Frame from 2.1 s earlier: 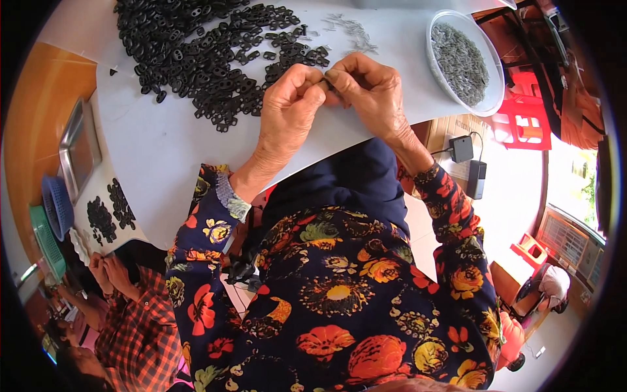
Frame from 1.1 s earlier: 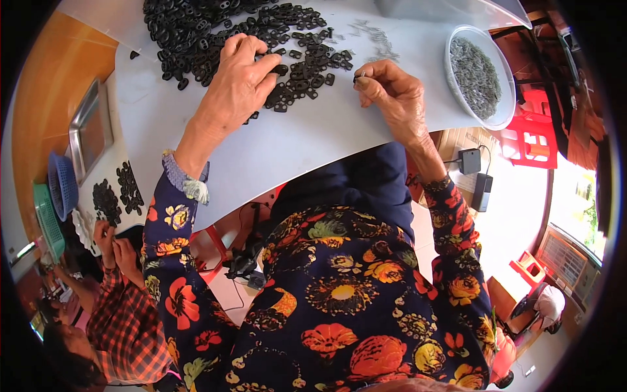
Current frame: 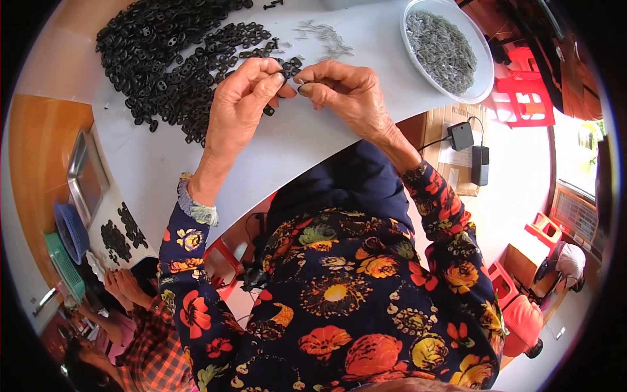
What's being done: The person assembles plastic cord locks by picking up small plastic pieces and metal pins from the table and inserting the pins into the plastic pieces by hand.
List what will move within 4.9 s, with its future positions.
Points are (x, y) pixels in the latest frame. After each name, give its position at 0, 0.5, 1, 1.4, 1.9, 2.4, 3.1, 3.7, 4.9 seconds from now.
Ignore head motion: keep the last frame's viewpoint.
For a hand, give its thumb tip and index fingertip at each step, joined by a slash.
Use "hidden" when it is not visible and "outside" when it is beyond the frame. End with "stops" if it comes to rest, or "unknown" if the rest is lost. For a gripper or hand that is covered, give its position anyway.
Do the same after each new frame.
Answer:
black oval cord lock housing: (284, 75) (295, 78) (295, 78) (300, 74) (301, 79) (302, 84) (304, 92) (306, 90) hidden
left hand: (278, 74)/(283, 70) (287, 76)/(292, 80) (289, 70)/(289, 84) (290, 65)/(291, 85) (295, 74)/(294, 89) (294, 76)/(291, 93) (296, 85)/(285, 99) (296, 83)/(289, 98) (311, 182)/(312, 177)
right hand: (307, 87)/(303, 83) (309, 85)/(303, 70) (308, 89)/(303, 70) (313, 85)/(305, 65) (302, 93)/(299, 69) (297, 103)/(297, 75) (299, 106)/(305, 84) (299, 104)/(303, 84) (307, 79)/(304, 74)

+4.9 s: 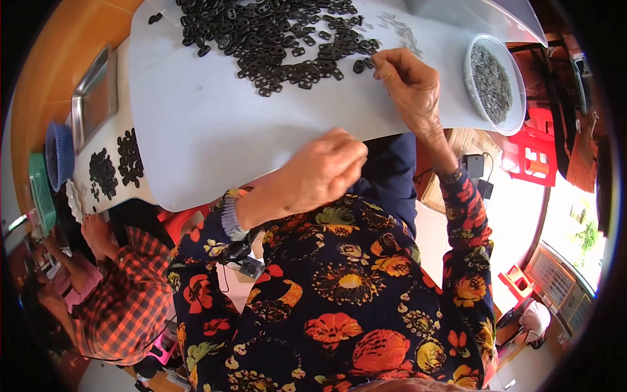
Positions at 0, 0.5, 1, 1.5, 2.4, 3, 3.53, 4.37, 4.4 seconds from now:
black plastic cord lock plunger: hidden hidden hidden hidden hidden (314, 61) (362, 67) stops
left hand: (355, 159)/(358, 155) (280, 74)/(284, 61) (293, 52)/(293, 48) (297, 55)/(297, 49) (301, 59)/(304, 54) (311, 63)/(314, 56) (360, 67)/(357, 73) (361, 76)/(360, 69) (360, 76)/(361, 69)
right hand: (378, 62)/(375, 57) (377, 70)/(375, 64) (374, 70)/(373, 65) (372, 70)/(371, 65) (372, 70)/(371, 65) (371, 70)/(371, 64) (371, 73)/(368, 65) stops

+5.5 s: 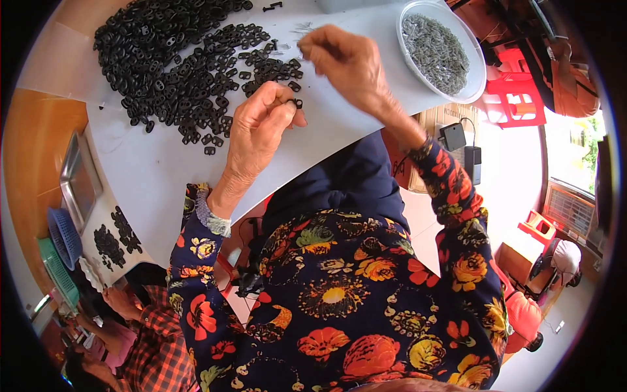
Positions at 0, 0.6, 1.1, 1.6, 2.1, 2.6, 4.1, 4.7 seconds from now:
black plastic cord lock plunger: (297, 103) (303, 115) (299, 113) (299, 100) (304, 102) (301, 105) (300, 95) (309, 87)
small metal spring pin: hidden hidden (300, 24) (307, 87) (302, 93) (297, 97) (299, 86) (310, 81)
left hand: (289, 105)/(293, 104) (296, 117)/(294, 116) (291, 116)/(294, 114) (292, 103)/(294, 103) (297, 106)/(297, 106) (296, 105)/(296, 104) (293, 100)/(294, 95) (260, 72)/(265, 71)
right hand: (306, 52)/(303, 51) (305, 29)/(305, 28) (309, 27)/(307, 22) (315, 83)/(310, 82) (308, 92)/(302, 76) (307, 94)/(299, 82) (299, 78)/(300, 87) (313, 79)/(312, 84)

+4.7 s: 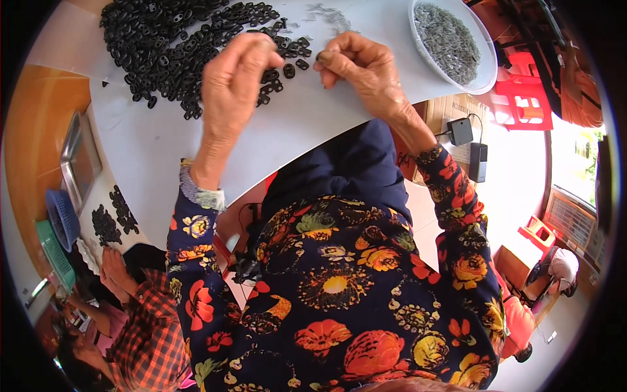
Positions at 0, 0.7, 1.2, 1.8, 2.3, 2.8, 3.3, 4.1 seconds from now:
black oval cord lock housing: (289, 71) (289, 71) (312, 84) (309, 59) (319, 57) (332, 50) (331, 54) (330, 62)
left hand: (269, 46)/(274, 46) (280, 75)/(290, 60) (294, 85)/(305, 71) (297, 60)/(306, 63) (306, 56)/(310, 60) (319, 52)/(317, 70) (314, 54)/(313, 74) (313, 55)/(305, 75)
right hand: (323, 57)/(322, 62) (331, 65)/(325, 64) (334, 67)/(323, 62) (332, 71)/(325, 62) (332, 73)/(323, 52) (337, 62)/(329, 44) (335, 64)/(327, 46) (314, 85)/(316, 54)

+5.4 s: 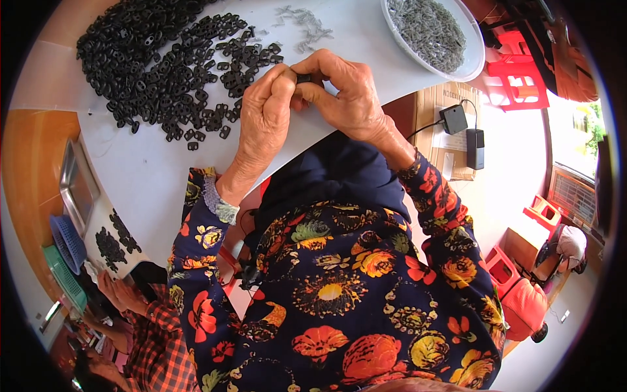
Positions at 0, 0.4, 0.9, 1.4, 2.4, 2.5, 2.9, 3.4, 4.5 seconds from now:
black plastic cord lock plunger: hidden hidden hidden hidden (250, 72) (251, 72) (250, 69) (283, 81) (304, 97)
left hand: (291, 71)/(299, 89) (288, 68)/(289, 88) (289, 65)/(294, 88) (318, 109)/(315, 128) (326, 118)/(324, 130) (326, 119)/(324, 128) (317, 109)/(315, 127) (281, 86)/(285, 96) (296, 103)/(304, 100)

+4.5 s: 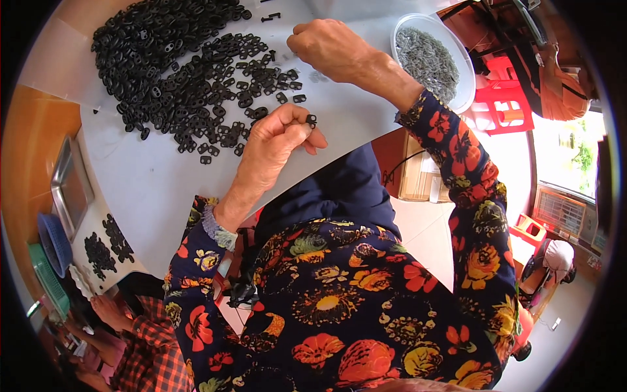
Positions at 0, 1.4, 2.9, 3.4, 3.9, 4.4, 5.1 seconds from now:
black plastic cord lock plunger: (312, 121) (303, 115) (299, 110) (308, 102) (311, 107) (313, 96) (313, 95)
small metal spring pin: hidden (304, 103) (301, 106) (309, 99) (313, 103) (317, 93) (316, 91)
black oval cord lock housing: hidden hidden hidden hidden (260, 110) (302, 97) (304, 105)
left hand: (305, 126)/(312, 124) (297, 116)/(306, 124) (299, 116)/(304, 124) (240, 113)/(241, 103) (254, 116)/(258, 102) (303, 98)/(311, 98) (299, 111)/(299, 109)
right hand: (308, 49)/(308, 47) (313, 101)/(302, 95) (308, 106)/(307, 111) (315, 105)/(308, 101) (318, 110)/(308, 103) (322, 99)/(314, 95) (324, 95)/(319, 85)

